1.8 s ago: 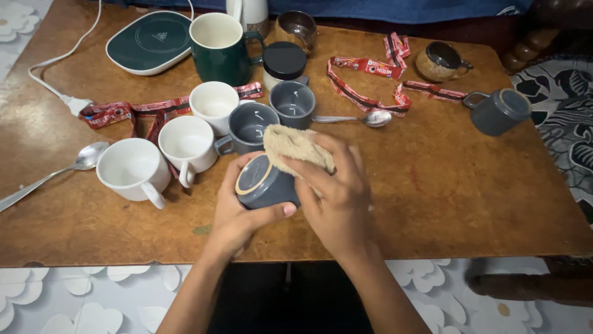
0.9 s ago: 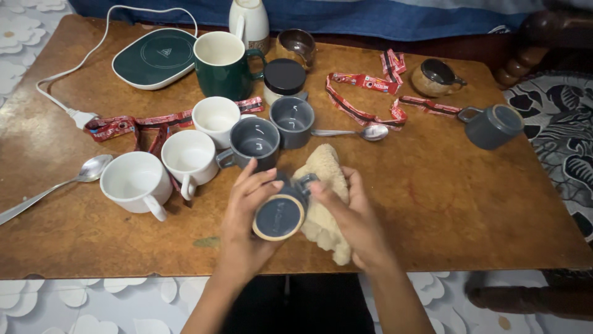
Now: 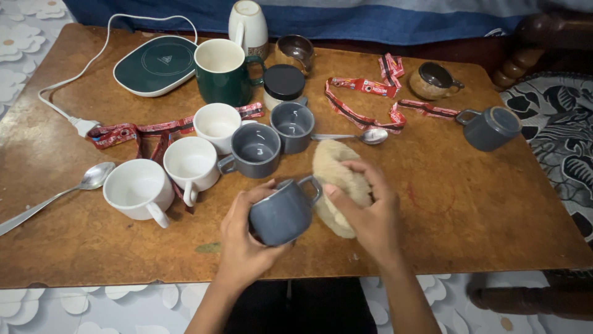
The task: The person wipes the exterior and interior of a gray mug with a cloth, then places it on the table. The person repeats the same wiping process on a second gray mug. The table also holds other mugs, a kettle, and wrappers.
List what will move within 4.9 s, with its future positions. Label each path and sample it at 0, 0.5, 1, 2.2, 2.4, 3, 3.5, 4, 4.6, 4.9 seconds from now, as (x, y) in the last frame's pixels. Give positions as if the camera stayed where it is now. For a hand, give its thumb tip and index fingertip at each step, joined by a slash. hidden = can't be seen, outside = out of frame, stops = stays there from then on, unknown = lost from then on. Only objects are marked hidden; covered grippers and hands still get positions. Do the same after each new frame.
gray mug: (281, 212) (280, 210) (280, 210) (271, 207) (275, 207) (274, 206) (264, 200) (259, 199) (249, 192) (258, 195)
beige cloth: (337, 186) (323, 189) (315, 176) (319, 189) (313, 178) (306, 170) (302, 170) (304, 175) (304, 201) (302, 193)
left hand: (296, 233)/(273, 191) (295, 230)/(270, 199) (292, 228)/(266, 200) (286, 226)/(256, 202) (287, 229)/(259, 205) (287, 227)/(256, 202) (284, 218)/(250, 198) (281, 220)/(247, 198) (280, 216)/(239, 182) (226, 198)/(245, 181)
right hand: (329, 189)/(340, 164) (327, 216)/(313, 188) (317, 200)/(305, 174) (318, 213)/(309, 189) (312, 205)/(303, 179) (312, 196)/(297, 170) (308, 196)/(292, 170) (310, 199)/(294, 174) (300, 193)/(307, 175) (274, 203)/(296, 168)

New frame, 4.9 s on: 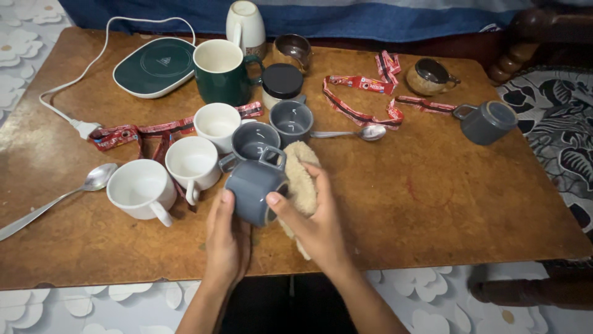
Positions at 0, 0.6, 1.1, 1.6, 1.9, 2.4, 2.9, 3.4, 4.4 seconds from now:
gray mug: (257, 190) (280, 180) (268, 176) (271, 161) (262, 151) (257, 152) (283, 168) (287, 170) (255, 162)
beige cloth: (300, 187) (310, 153) (297, 150) (303, 149) (302, 161) (302, 165) (332, 169) (337, 160) (275, 154)
left hand: (225, 194)/(244, 177) (264, 185)/(284, 166) (254, 168)/(278, 162) (265, 169)/(292, 170) (259, 165)/(286, 164) (249, 165)/(278, 155) (281, 193)/(286, 201) (212, 131)/(261, 137) (226, 125)/(271, 122)
right hand: (272, 198)/(294, 163) (296, 179)/(307, 143) (284, 186)/(282, 172) (292, 174)/(296, 141) (306, 178)/(302, 143) (307, 180)/(297, 155) (299, 176)/(323, 127) (299, 183)/(334, 107) (273, 173)/(258, 134)

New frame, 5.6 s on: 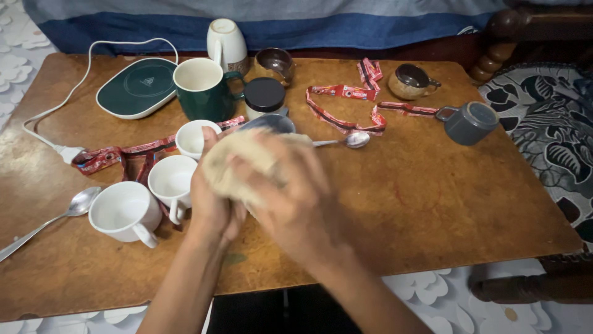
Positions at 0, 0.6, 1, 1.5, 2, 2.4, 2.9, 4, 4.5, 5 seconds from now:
gray mug: hidden (245, 166) (245, 168) (246, 169) (240, 178) (247, 161) (244, 165) (254, 164) (260, 155) (260, 147)
beige cloth: (243, 165) (287, 172) (250, 170) (286, 169) (262, 163) (282, 159) (279, 162) (294, 162) (308, 149) (306, 154)
left hand: (201, 132)/(244, 127) (199, 141)/(243, 136) (200, 140)/(243, 131) (201, 144)/(247, 138) (205, 140)/(244, 131) (208, 141)/(247, 132) (212, 144)/(247, 133) (203, 148)/(244, 138) (215, 140)/(233, 133) (242, 185)/(243, 168)
right hand: (251, 190)/(236, 162) (289, 144)/(289, 125) (247, 194)/(235, 164) (284, 143)/(287, 125) (255, 185)/(252, 152) (279, 148)/(293, 121) (276, 163)/(286, 131) (294, 138)/(290, 119) (262, 177)/(307, 115) (257, 182)/(323, 126)

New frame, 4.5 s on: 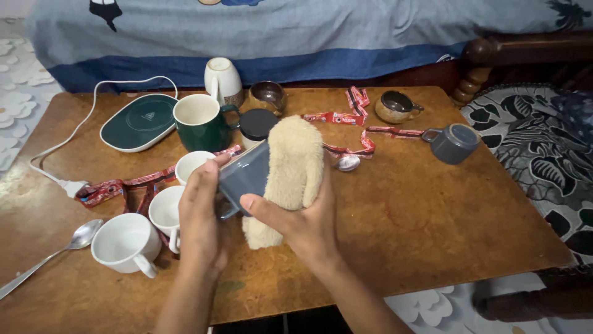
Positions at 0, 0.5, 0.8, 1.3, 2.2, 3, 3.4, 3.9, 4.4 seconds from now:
gray mug: (247, 178) (247, 171) (233, 169) (240, 181) (228, 185) (239, 181) (239, 180) (239, 179) (231, 181)
beige cloth: (291, 172) (288, 177) (270, 183) (286, 172) (264, 176) (278, 178) (240, 191) (279, 180) (267, 180)
left hand: (205, 166)/(223, 158) (232, 207)/(233, 191) (224, 190)/(237, 187) (201, 172)/(229, 154) (190, 176)/(235, 161) (194, 172)/(238, 157) (210, 177)/(226, 158) (195, 169)/(243, 154) (198, 167)/(239, 153)
right hand: (248, 199)/(289, 140) (244, 204)/(302, 150) (243, 210)/(281, 160) (258, 189)/(277, 142) (255, 151)/(251, 141) (275, 152)/(264, 149) (239, 207)/(223, 175) (279, 162)/(272, 152) (262, 178)/(267, 152)

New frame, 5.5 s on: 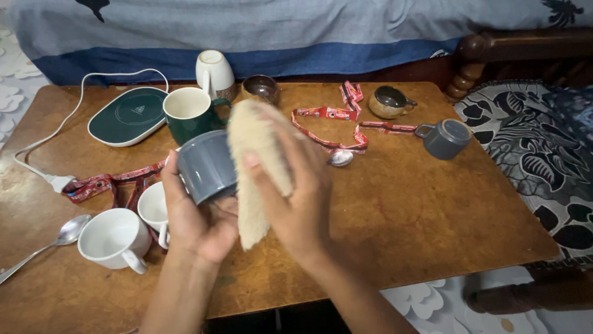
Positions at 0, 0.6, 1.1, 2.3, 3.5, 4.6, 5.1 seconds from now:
gray mug: (208, 166) (215, 177) hidden (228, 166) (230, 161) (230, 178) (237, 173)
beige cloth: (257, 165) (257, 170) (230, 186) (315, 150) (299, 194) (286, 173) (316, 143)
left hand: (168, 150)/(221, 139) (183, 158)/(227, 149) (195, 159)/(238, 149) (183, 157)/(229, 140) (179, 150)/(230, 132) (237, 192)/(237, 150) (263, 202)/(233, 147)
right hand: (252, 158)/(269, 124) (248, 160)/(267, 131) (214, 214)/(193, 189) (320, 129)/(318, 117) (307, 161)/(299, 152) (265, 160)/(268, 140) (308, 127)/(313, 101)

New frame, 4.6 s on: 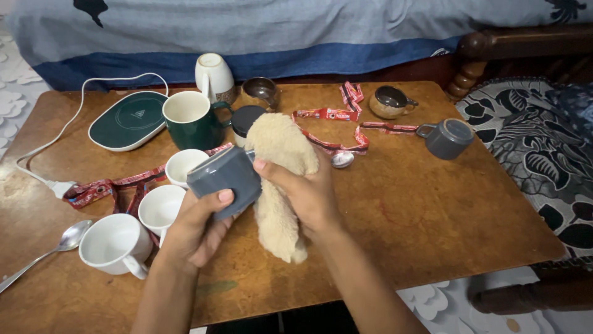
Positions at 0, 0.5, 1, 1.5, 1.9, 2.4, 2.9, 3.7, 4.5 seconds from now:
gray mug: (224, 182) (232, 177) (208, 158) (218, 165) (226, 171) (224, 167) (223, 166) (220, 166) (220, 172)
beige cloth: (281, 176) (310, 145) (219, 203) (240, 163) (255, 169) (254, 185) (268, 168) (244, 183) (250, 190)
left hand: (231, 196)/(232, 154) (258, 206)/(228, 151) (240, 178)/(197, 136) (258, 192)/(218, 141) (264, 197)/(226, 138) (259, 193)/(226, 144) (263, 188)/(247, 152) (246, 191)/(220, 154) (251, 195)/(220, 148)
right hand: (260, 164)/(262, 143) (302, 129)/(307, 103) (225, 225)/(216, 190) (175, 235)/(189, 176) (249, 174)/(247, 148) (250, 206)/(237, 192) (228, 191)/(213, 172) (218, 216)/(205, 196) (233, 214)/(218, 194)

